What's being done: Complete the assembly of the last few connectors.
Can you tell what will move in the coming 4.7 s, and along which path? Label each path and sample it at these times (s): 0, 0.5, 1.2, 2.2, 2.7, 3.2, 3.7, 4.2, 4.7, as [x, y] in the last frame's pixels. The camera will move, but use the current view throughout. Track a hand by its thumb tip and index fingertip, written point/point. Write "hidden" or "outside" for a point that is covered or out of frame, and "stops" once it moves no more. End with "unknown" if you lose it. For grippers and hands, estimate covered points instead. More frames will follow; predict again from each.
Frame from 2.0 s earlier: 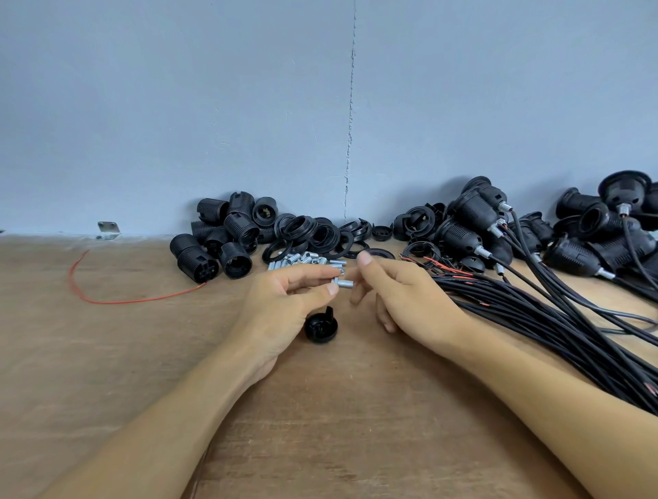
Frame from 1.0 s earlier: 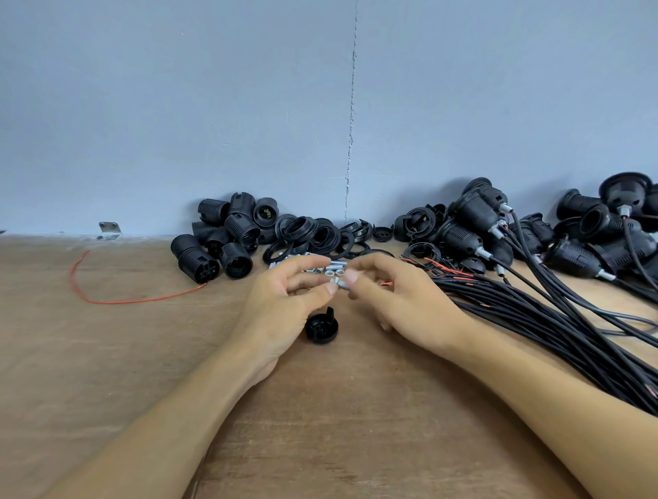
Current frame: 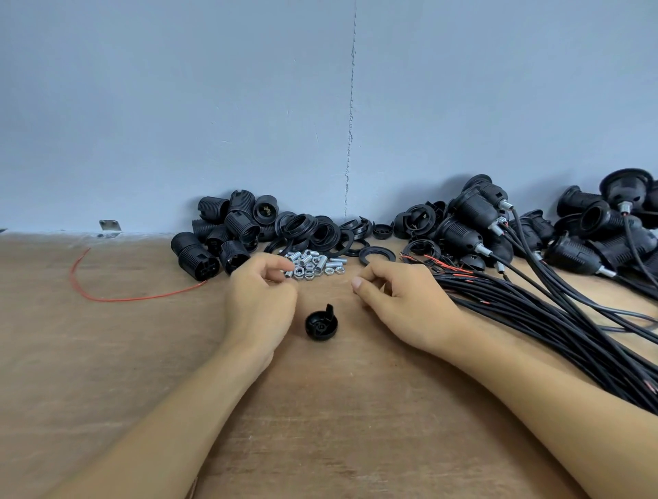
black plastic socket cap: [321, 324] [321, 324] [321, 324] [321, 324] [332, 299] [331, 273] stops
threaded metal tube with nut: hidden hidden [284, 290] [339, 278] [351, 272] [350, 268] [347, 272] [357, 275] [355, 273]
left hand: [290, 285]/[297, 266] [319, 299]/[321, 297] [279, 295]/[276, 279] [340, 287]/[344, 266] [348, 304]/[347, 278] [327, 276]/[327, 261] [330, 283]/[328, 259] [337, 290]/[331, 261] [337, 289]/[331, 262]
right hand: [355, 278]/[360, 293] [348, 282]/[352, 294] [323, 321]/[332, 302] [350, 275]/[345, 277] [358, 275]/[355, 270] [356, 274]/[351, 263] [355, 271]/[353, 269] [365, 249]/[364, 295] [356, 264]/[358, 286]

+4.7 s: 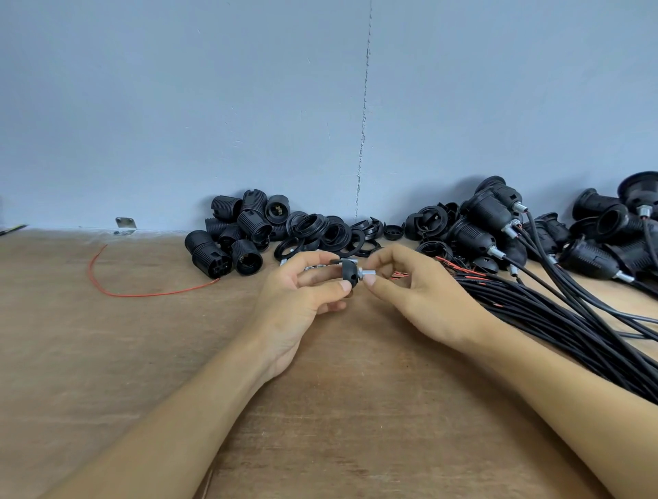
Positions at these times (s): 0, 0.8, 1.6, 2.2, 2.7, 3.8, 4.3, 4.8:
black plastic socket cap: [350, 273] [354, 275] [358, 281] [362, 268] [367, 299] [360, 298] [358, 298] [353, 292]
black cable with red and black leads: hidden hidden hidden hidden [469, 295] [395, 307] [395, 313] [424, 206]
left hand: [348, 289]/[342, 262] [349, 285]/[343, 263] [356, 281]/[346, 269] [365, 280]/[355, 252] [380, 308]/[387, 274] [370, 306]/[376, 273] [374, 311]/[377, 278] [370, 307]/[360, 270]
right hand: [368, 264]/[370, 286] [373, 256]/[380, 292] [370, 260]/[385, 292] [371, 251]/[382, 294] [459, 292]/[462, 297] [382, 260]/[386, 248] [386, 299]/[411, 314] [423, 202]/[413, 220]

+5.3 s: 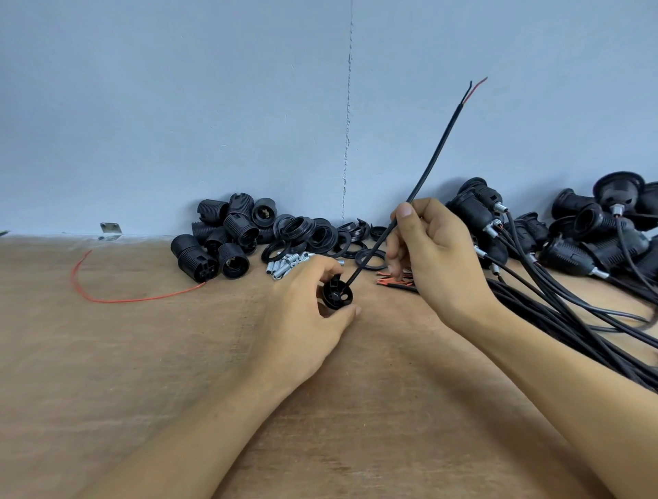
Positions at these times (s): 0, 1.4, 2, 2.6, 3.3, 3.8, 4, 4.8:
black plastic socket cap: [336, 294] [336, 293] [343, 290] [327, 277] [350, 277] [330, 275] [306, 269] [338, 276]
threaded metal tube with nut: hidden hidden hidden hidden [362, 295] [339, 283] [317, 275] [354, 277]
black cable with red and black leads: [410, 199] [420, 199] [422, 179] [427, 169] [327, 163] [257, 222] [276, 257] [368, 279]
left hand: [359, 306]/[346, 273] [359, 304]/[344, 271] [369, 300]/[354, 267] [354, 284]/[336, 252] [355, 267]/[363, 255] [330, 259]/[331, 265] [307, 252]/[301, 261] [338, 261]/[339, 272]
right hand: [403, 204]/[394, 223] [411, 202]/[402, 223] [402, 197]/[395, 217] [375, 223]/[378, 226] [355, 243]/[358, 255] [348, 288]/[346, 286] [369, 298]/[363, 299] [360, 257]/[364, 271]

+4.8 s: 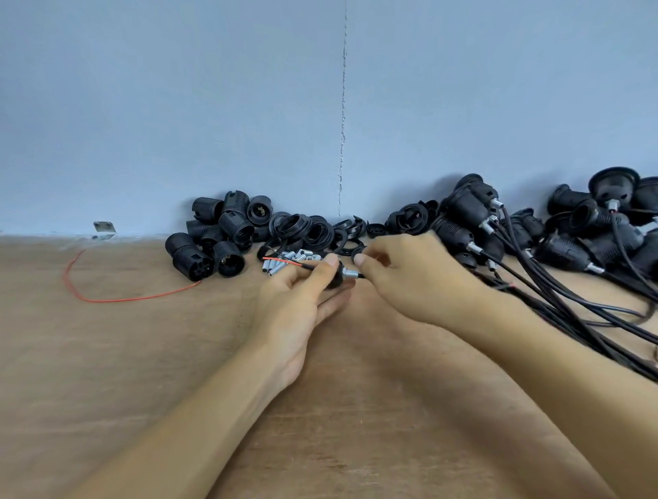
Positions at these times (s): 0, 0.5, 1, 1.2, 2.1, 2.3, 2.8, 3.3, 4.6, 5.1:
black plastic socket cap: [334, 274] [334, 276] [345, 288] [356, 285] [362, 283] [363, 281] [363, 285] [362, 288] [387, 266] [386, 273]
threaded metal tube with nut: [350, 274] [348, 284] [362, 294] hidden hidden hidden hidden hidden hidden hidden
black cable with red and black leads: [364, 276] [474, 285] [446, 285] [451, 296] [459, 294] [458, 295] [460, 292] [459, 293] [489, 294] [483, 294]
black threaded lamp socket body: [228, 259] [228, 259] [228, 259] [228, 259] [228, 259] [228, 259] hidden hidden [332, 297] [330, 297]
left hand: [334, 259]/[335, 269] [345, 285]/[319, 259] [343, 297]/[338, 274] [347, 295]/[327, 271] [302, 289]/[311, 281] [299, 285]/[305, 272] [281, 269]/[262, 240] [259, 267]/[259, 259] [342, 314]/[347, 263] [333, 309]/[342, 248]
right hand: [356, 254]/[361, 268] [349, 270]/[375, 291] [332, 290]/[323, 269] [345, 287]/[331, 273] [341, 288]/[351, 287] [343, 287]/[351, 285] [344, 292]/[346, 287] [343, 294]/[346, 291] [353, 270]/[359, 282] [346, 278]/[358, 290]

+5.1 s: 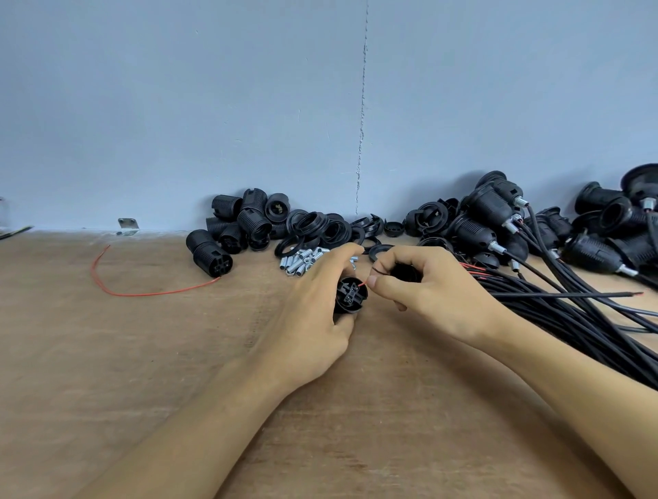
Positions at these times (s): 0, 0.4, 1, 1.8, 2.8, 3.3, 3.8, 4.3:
black plastic socket cap: [406, 273] [406, 276] [403, 273] [403, 276] [401, 286] stops
black cable with red and black leads: [509, 295] [507, 296] [501, 294] [501, 291] [499, 297] [500, 299] stops
left hand: [351, 308]/[361, 246] [347, 308]/[360, 251] [348, 309]/[357, 273] [347, 311]/[358, 275] [363, 317]/[363, 280] [360, 311]/[365, 275] [359, 313]/[367, 277] [356, 313]/[368, 280]
right hand: [366, 277]/[378, 289] [368, 282]/[380, 293] [362, 277]/[374, 288] [368, 284]/[373, 286] [367, 287]/[372, 296] stops

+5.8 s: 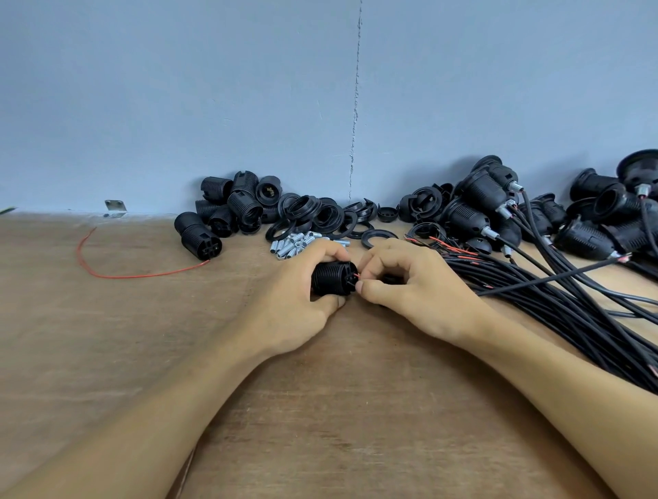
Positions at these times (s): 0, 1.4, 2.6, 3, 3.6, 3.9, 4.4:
black plastic socket cap: [391, 279] [383, 284] [358, 275] [354, 278] [347, 273] [365, 258] [362, 273]
threaded metal tube with nut: hidden [398, 291] hidden hidden [355, 286] [382, 265] hidden
black cable with red and black leads: [493, 291] [514, 288] [495, 309] [486, 316] [478, 326] [486, 300] hidden
black threaded lamp socket body: [334, 279] [326, 264] [338, 265] [333, 259] [329, 260] [339, 252] [337, 271]
left hand: [341, 300]/[348, 259] [337, 276]/[331, 245] [342, 247]/[357, 239] [341, 247]/[355, 247] [331, 246]/[351, 242] [348, 258]/[344, 231] [346, 289]/[346, 255]
right hand: [359, 289]/[366, 294] [368, 302]/[368, 262] [346, 285]/[335, 251] [337, 287]/[331, 255] [332, 288]/[333, 234] [360, 278]/[360, 237] [365, 275]/[352, 264]

